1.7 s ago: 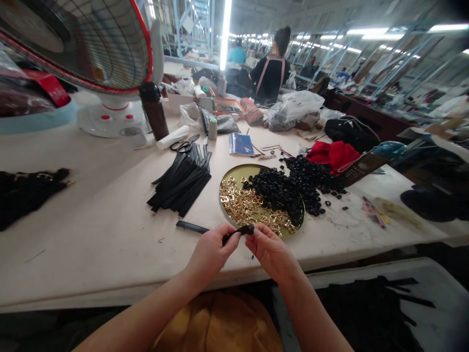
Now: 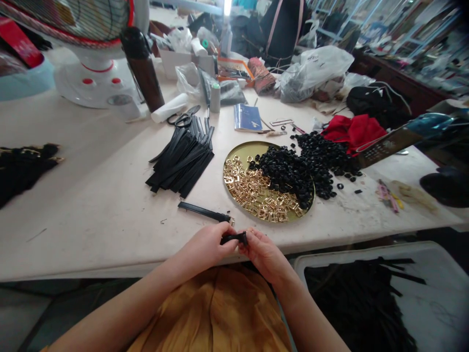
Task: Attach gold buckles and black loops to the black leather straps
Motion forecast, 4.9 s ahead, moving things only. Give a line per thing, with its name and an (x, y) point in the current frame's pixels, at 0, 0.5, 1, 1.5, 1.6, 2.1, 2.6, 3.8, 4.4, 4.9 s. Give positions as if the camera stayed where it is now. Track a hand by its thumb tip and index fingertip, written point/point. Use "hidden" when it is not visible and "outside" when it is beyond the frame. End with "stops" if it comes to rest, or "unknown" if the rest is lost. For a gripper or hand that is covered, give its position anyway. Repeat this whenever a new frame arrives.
black leather strap with gold buckle: (233, 238) (233, 242) (236, 248) (236, 249) (238, 250) (241, 250) (240, 249) (200, 219) (205, 216) (205, 216)
black leather strap: hidden hidden hidden hidden hidden hidden hidden hidden (203, 174) (214, 231)
small black loop: (243, 238) (239, 241) (237, 248) (239, 249) (239, 250) (244, 248) hidden hidden hidden hidden
left hand: (237, 241)/(238, 240) (232, 253)/(237, 243) (232, 253)/(237, 254) (234, 255)/(234, 263) (235, 254)/(230, 268) (239, 257)/(236, 260) (239, 251)/(232, 260) (183, 167)/(180, 164) (207, 178)/(203, 180) (234, 232)/(227, 232)
right hand: (246, 234)/(245, 240) (244, 238)/(245, 235) (242, 246)/(238, 247) (247, 247)/(244, 246) (247, 249)/(243, 248) (250, 244)/(248, 244) (249, 246)/(243, 243) (220, 225)/(226, 204) (242, 219)/(235, 208) (266, 220)/(263, 221)

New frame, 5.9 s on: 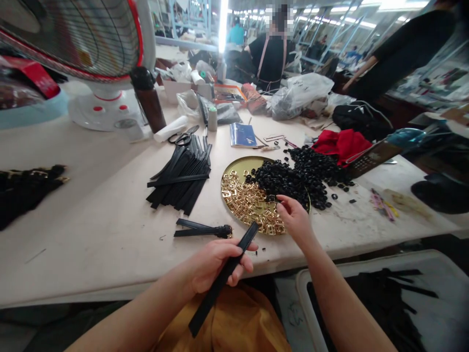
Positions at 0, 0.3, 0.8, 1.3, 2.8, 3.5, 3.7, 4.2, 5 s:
black leather strap: (224, 277) (223, 276) (237, 246) (245, 242) (226, 234) (228, 237) (231, 252) (235, 249) (237, 253)
gold buckle: hidden hidden hidden hidden (243, 235) (244, 240) (249, 236) (237, 244) (238, 252)
small black loop: (278, 200) (266, 225) (253, 237) hidden hidden hidden hidden hidden hidden
left hand: (242, 251)/(255, 247) (241, 248)/(254, 249) (238, 250)/(237, 264) (244, 244)/(244, 239) (241, 233)/(237, 240) (237, 239)/(237, 248) (236, 251)/(237, 259) (242, 252)/(238, 263) (241, 256)/(236, 268)
right hand: (277, 206)/(275, 201) (268, 225)/(267, 227) (254, 237)/(253, 233) (238, 247)/(239, 247) (242, 242)/(240, 243) (247, 240)/(246, 233) (252, 237)/(250, 230) (248, 242)/(246, 251) (244, 249)/(245, 254)

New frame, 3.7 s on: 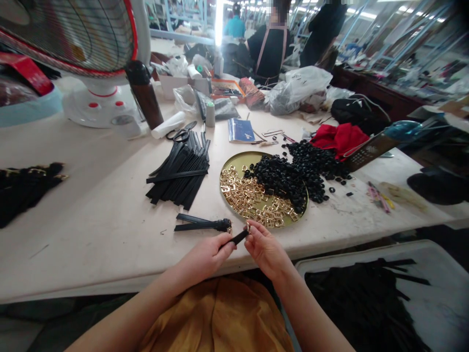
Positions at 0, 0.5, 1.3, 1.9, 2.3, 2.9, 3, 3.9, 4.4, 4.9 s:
black leather strap: (230, 243) (235, 240) (236, 244) (233, 237) (228, 233) (229, 218) (231, 221) (231, 236) (235, 235) (232, 244)
gold buckle: (248, 228) (236, 235) (237, 243) hidden hidden hidden hidden hidden (233, 233) hidden
small black loop: hidden hidden hidden hidden (273, 189) (252, 210) (247, 214) (241, 231) (238, 235) (241, 248)
left hand: (235, 242)/(237, 250) (241, 243)/(237, 254) (240, 247)/(236, 258) (244, 237)/(242, 239) (238, 234)/(235, 239) (237, 220)/(236, 227) (239, 220)/(238, 228) (235, 236)/(234, 246) (232, 239)/(240, 228) (237, 245)/(236, 234)
right hand: (251, 228)/(249, 223) (247, 234)/(245, 242) (243, 241)/(244, 245) (266, 209)/(261, 215) (273, 192)/(269, 189) (255, 209)/(254, 206) (250, 215)/(249, 210) (243, 231)/(241, 227) (239, 235)/(238, 233) (242, 242)/(238, 245)

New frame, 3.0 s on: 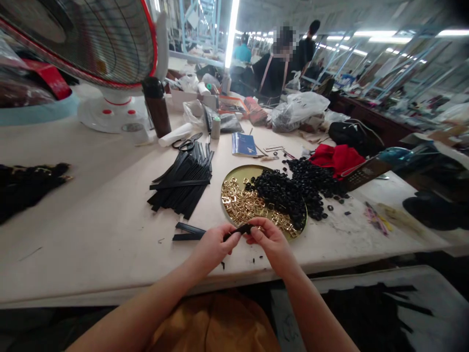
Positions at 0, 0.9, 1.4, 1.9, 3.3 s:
black leather strap: (232, 234) (231, 249) (235, 248) (231, 258) (229, 265)
gold buckle: hidden hidden (233, 246) hidden (244, 261)
small black loop: (248, 228) (241, 244) (237, 249) (241, 262) hidden
left hand: (240, 233)/(239, 241) (235, 250)/(234, 260) (232, 253)/(240, 241) (237, 259)/(235, 247) (232, 272)/(236, 258)
right hand: (251, 229)/(250, 224) (243, 245)/(241, 240) (239, 249)/(238, 247) (242, 256)/(237, 259) (237, 264)/(236, 263)

